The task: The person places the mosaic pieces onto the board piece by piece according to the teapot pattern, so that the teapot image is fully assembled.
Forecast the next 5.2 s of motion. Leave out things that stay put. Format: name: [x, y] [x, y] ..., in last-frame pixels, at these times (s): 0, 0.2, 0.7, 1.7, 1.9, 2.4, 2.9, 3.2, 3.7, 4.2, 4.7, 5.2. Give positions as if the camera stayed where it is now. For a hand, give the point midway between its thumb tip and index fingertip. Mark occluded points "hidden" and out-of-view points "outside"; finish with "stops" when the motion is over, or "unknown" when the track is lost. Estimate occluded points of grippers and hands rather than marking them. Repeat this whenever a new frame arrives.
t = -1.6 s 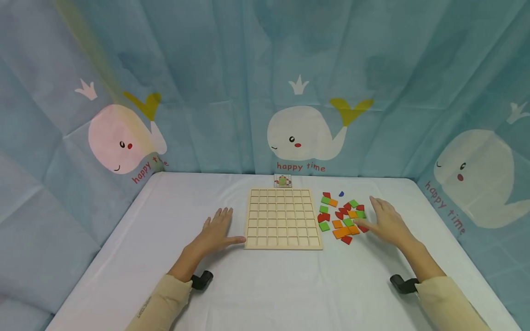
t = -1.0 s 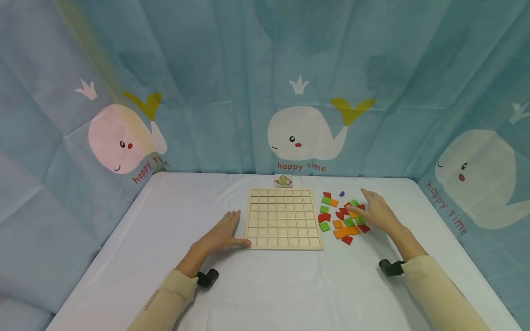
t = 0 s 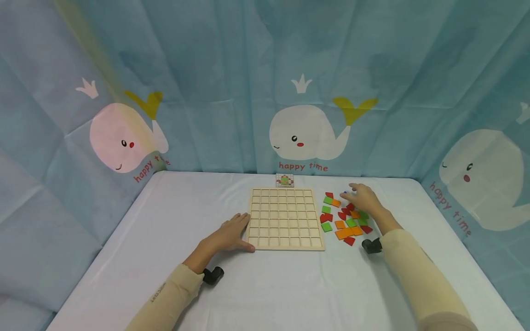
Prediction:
blue semicircle piece: [344, 192] hidden hidden [343, 193] [342, 193] [331, 187] [315, 184] [304, 185] [288, 189] [281, 194] stops
right hand: [343, 191] [343, 190] [340, 195] [341, 196] [340, 196] [328, 189] [311, 185] [300, 187] [283, 190] [277, 193] stops

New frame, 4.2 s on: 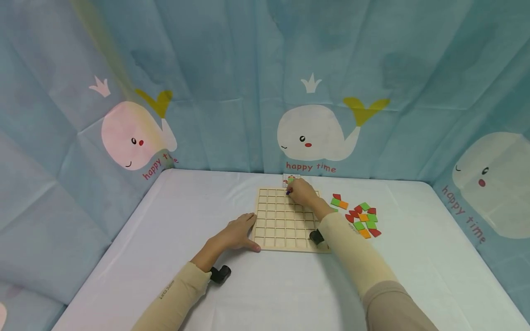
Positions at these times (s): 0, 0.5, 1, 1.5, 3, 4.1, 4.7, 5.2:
right hand: [284, 194] [284, 194] [284, 192] [289, 190] [334, 197] [338, 199] [338, 198] [333, 193]

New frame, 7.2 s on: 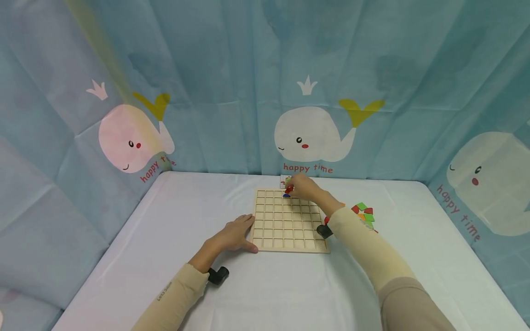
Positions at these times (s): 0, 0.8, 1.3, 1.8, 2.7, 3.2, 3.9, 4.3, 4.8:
red quarter-circle piece: [289, 189] [277, 199] stops
right hand: [282, 193] [271, 202] [272, 202] [274, 197] [296, 190] [320, 194] [333, 204] stops

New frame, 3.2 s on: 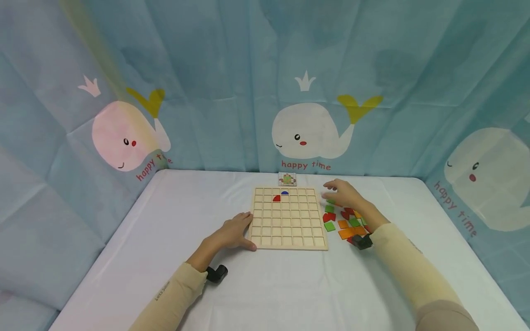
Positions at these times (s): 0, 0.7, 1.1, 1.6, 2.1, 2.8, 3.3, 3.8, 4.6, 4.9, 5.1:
orange square piece: hidden [338, 203] [338, 202] [338, 200] [331, 197] [311, 194] [298, 194] [292, 193] [285, 198] stops
right hand: [319, 191] [331, 202] [333, 204] [333, 203] [325, 199] [303, 196] [291, 197] [285, 198] [277, 200] stops

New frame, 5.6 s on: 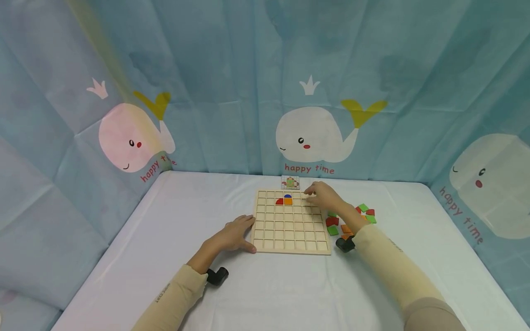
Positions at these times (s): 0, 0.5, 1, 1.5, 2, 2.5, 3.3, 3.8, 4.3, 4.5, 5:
red quarter-circle piece: [370, 211] [370, 211] [371, 211] [371, 211] [375, 214] [377, 215] [378, 214] [372, 206] [355, 199] [348, 197] [332, 195]
right hand: [301, 198] [328, 200] [360, 208] [369, 214] [375, 215] [374, 219] [373, 219] [366, 210] [348, 203] [341, 201] [324, 198]

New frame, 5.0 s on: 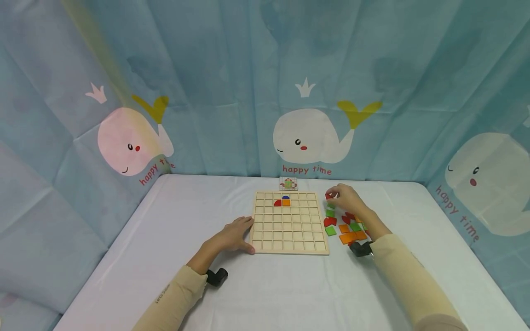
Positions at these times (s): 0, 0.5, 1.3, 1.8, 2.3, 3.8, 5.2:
red quarter-circle piece: [330, 196] [315, 196] [296, 198] [295, 200] stops
right hand: [322, 199] [307, 199] [288, 203] [287, 205] [299, 200] [357, 213] [350, 204]

